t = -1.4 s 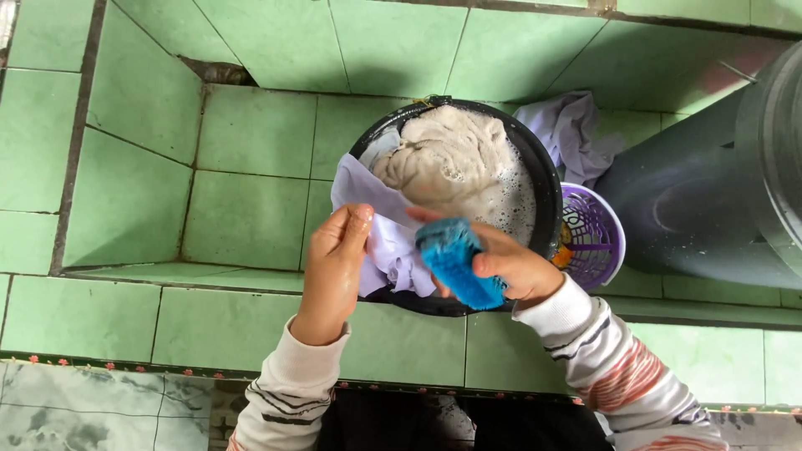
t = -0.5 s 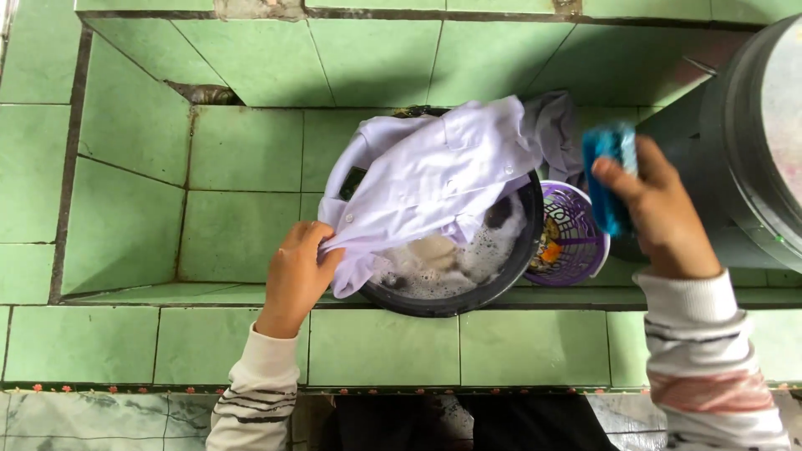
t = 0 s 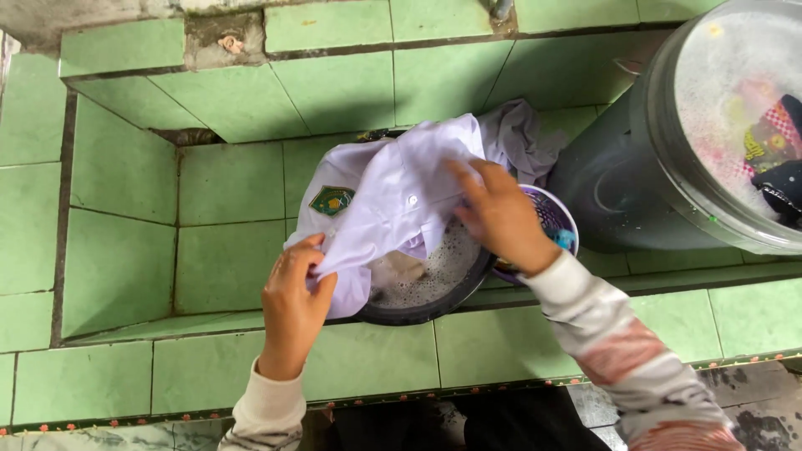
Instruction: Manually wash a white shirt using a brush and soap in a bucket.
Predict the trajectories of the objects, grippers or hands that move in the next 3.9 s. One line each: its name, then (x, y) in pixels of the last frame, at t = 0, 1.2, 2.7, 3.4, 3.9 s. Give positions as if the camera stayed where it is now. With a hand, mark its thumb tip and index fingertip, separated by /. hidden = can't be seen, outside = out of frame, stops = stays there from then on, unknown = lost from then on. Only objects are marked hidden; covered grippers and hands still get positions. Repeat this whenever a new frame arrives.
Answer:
white shirt with green badge: (388, 200) (374, 225) (382, 193) (383, 185) (403, 212)
left hand: (330, 269)/(317, 257) (315, 223)/(286, 222) (395, 193)/(407, 191) (376, 194)/(396, 188) (373, 175)/(385, 186)
right hand: (459, 213)/(451, 164) (413, 210)/(405, 211) (376, 168)/(406, 187) (364, 201)/(391, 214) (421, 161)/(412, 155)

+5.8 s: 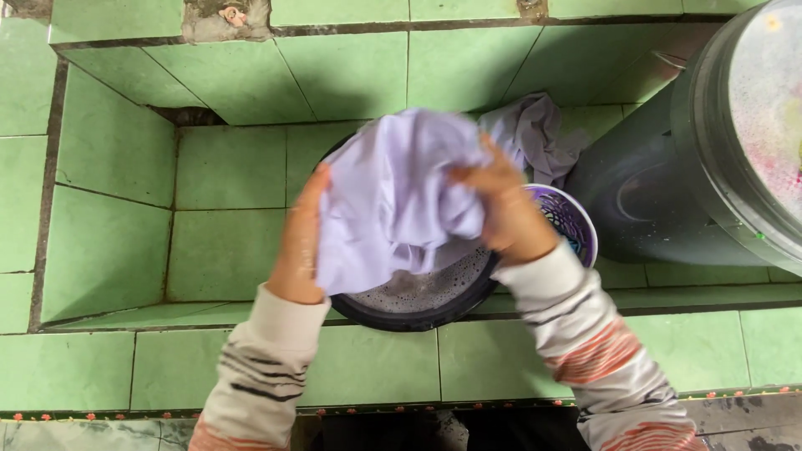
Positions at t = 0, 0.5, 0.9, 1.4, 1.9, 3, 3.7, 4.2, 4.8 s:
white shirt with green badge: (399, 194) (397, 213) (403, 236) (394, 234) (395, 191) (432, 195) (396, 227) (437, 169) (431, 202)
left hand: (327, 167)/(354, 166) (350, 173)/(367, 182) (371, 285)/(378, 226) (361, 251)/(381, 211) (324, 182)/(312, 166) (375, 197)/(392, 197) (340, 166)/(383, 175) (336, 190)/(362, 187) (372, 190)/(401, 186)
right hand: (463, 177)/(453, 140) (345, 239)/(358, 218) (438, 263)/(392, 202) (436, 229)/(426, 217) (461, 175)/(475, 161) (350, 203)/(360, 200) (363, 226)/(343, 148) (555, 58)/(540, 32) (354, 193)/(364, 187)

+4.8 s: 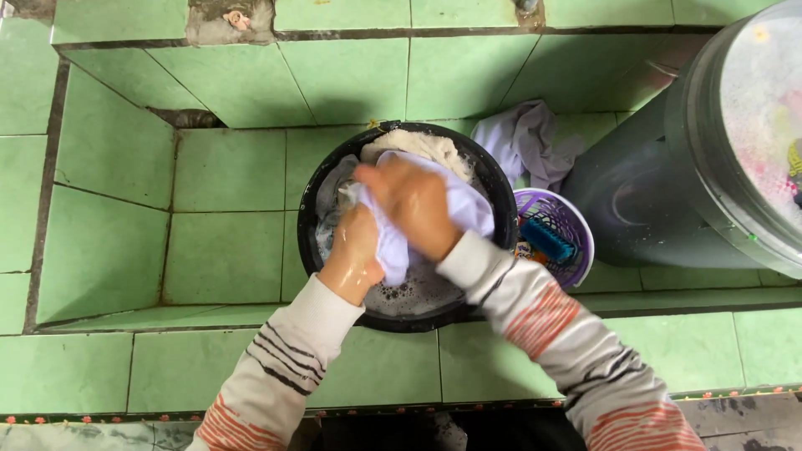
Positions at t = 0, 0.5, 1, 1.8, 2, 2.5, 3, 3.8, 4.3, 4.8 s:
white shirt with green badge: (432, 200) (419, 179) (413, 213) (395, 177) (416, 169) (419, 171) (387, 186) (398, 137) (426, 155) (383, 122)
left hand: (373, 188)/(401, 184) (389, 214)/(378, 198) (380, 175)/(393, 188) (358, 166)/(378, 151) (371, 189)/(380, 182) (384, 218)/(397, 227) (357, 221)/(318, 179) (382, 133)/(372, 111) (423, 198)/(398, 94) (413, 194)/(407, 148)
right hand: (357, 190)/(366, 184) (449, 135)/(434, 109) (367, 164)/(379, 161) (423, 177)/(420, 197) (390, 217)/(386, 216) (371, 210)/(394, 224) (441, 267)/(402, 214) (434, 191)/(444, 137) (423, 176)/(424, 151) (430, 201)/(399, 134)

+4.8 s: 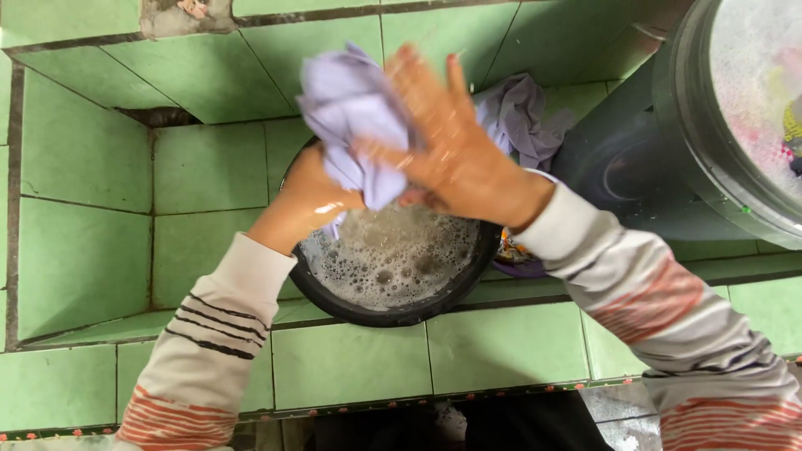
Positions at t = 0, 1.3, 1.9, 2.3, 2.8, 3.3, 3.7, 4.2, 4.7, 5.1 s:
white shirt with green badge: (355, 123) (503, 121) stops
blue scrub brush: (538, 224) (538, 224) (538, 224) (538, 224) (538, 224) (538, 224) (538, 224) (541, 219) (543, 215) (550, 174)
light blue-grey garment: hidden (330, 217) (382, 222) (359, 241) (360, 226) (393, 222) (386, 243) (390, 226) (403, 244) (388, 244)
left hand: (389, 196)/(381, 148) (333, 212)/(324, 217) (356, 249)/(344, 243) (338, 226)/(325, 216) (378, 257)/(379, 251) (367, 200)/(379, 194) (375, 195)/(390, 207) (367, 200)/(350, 190) (400, 221)/(408, 205) (360, 233)/(349, 227)
right hand: (404, 205)/(355, 141) (443, 167)/(437, 128) (438, 192)/(429, 174) (422, 250)/(414, 250) (359, 209)/(364, 202) (341, 228)/(341, 229) (349, 206)/(355, 215) (423, 162)/(435, 152) (536, 243)/(514, 209) (544, 203)/(566, 175)

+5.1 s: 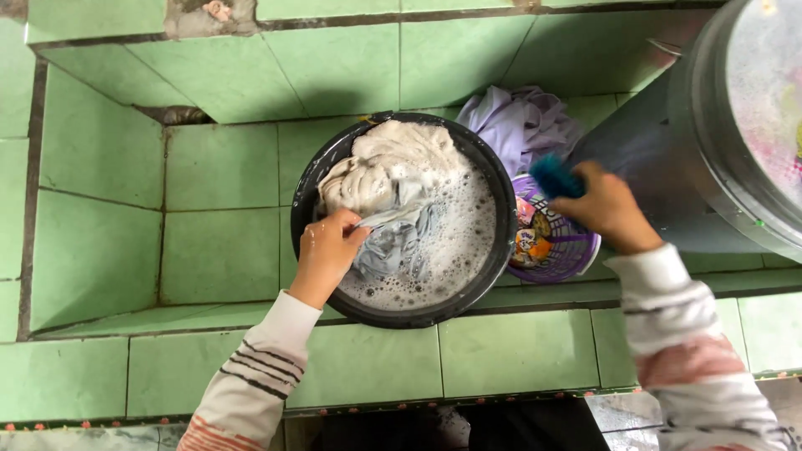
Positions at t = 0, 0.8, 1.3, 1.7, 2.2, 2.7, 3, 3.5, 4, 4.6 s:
blue scrub brush: (556, 179) (406, 195) (376, 228) (372, 199) (381, 200) (374, 175) (399, 182) (337, 214) (381, 203) (357, 246)
light blue-grey garment: (395, 241) (382, 235) (393, 203) (377, 231) (374, 191) (370, 190) (379, 198) (395, 172) (369, 235) (383, 190)
left hand: (369, 229)/(357, 223) (353, 265)/(349, 271) (356, 269)/(353, 276) (354, 259)/(343, 263) (344, 273)/(337, 281) (346, 272)/(339, 274) (355, 221)/(345, 224) (345, 199)/(366, 192) (342, 202)/(370, 202) (353, 212)/(354, 211)
right hand: (550, 208)/(571, 181) (416, 202)/(376, 189) (383, 245)/(345, 235) (375, 213)/(362, 174) (393, 215)/(351, 209) (374, 187)/(359, 160) (405, 188)/(397, 154) (328, 255)/(332, 192) (370, 252)/(371, 196) (349, 289)/(356, 215)

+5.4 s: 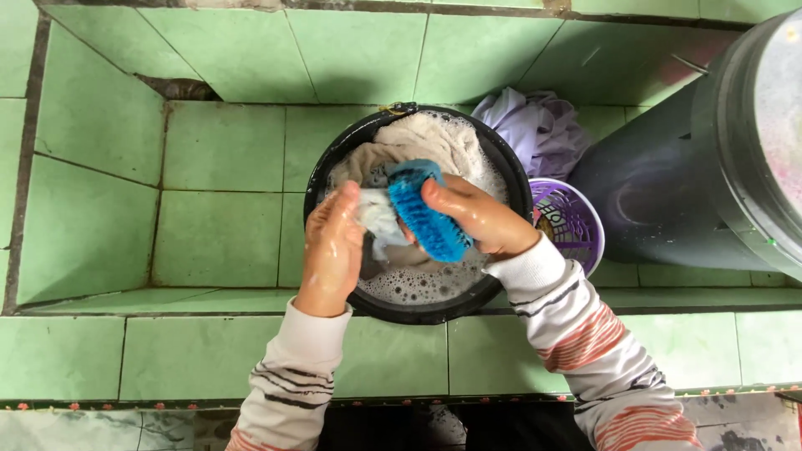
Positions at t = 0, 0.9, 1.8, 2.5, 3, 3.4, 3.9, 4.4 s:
blue scrub brush: (426, 213) (354, 279) (367, 252) (382, 261) (410, 224) (363, 302) (452, 200) (370, 269)
light blue-grey garment: (380, 215) (396, 187) (398, 183) (406, 187) (376, 254) (411, 195) (393, 222) (417, 198)
left hand: (360, 195)/(373, 199) (356, 204)/(375, 194) (354, 213)/(362, 208) (358, 218)/(372, 209) (351, 211)/(371, 207) (371, 222)/(365, 203) (374, 214)/(374, 207) (366, 202)/(383, 190)
right hand: (435, 184)/(404, 214) (351, 286)/(374, 217) (357, 288)/(374, 229) (354, 312)/(380, 243) (381, 276)/(404, 230) (345, 324)/(368, 263) (448, 157)/(428, 187) (354, 259)/(380, 214)

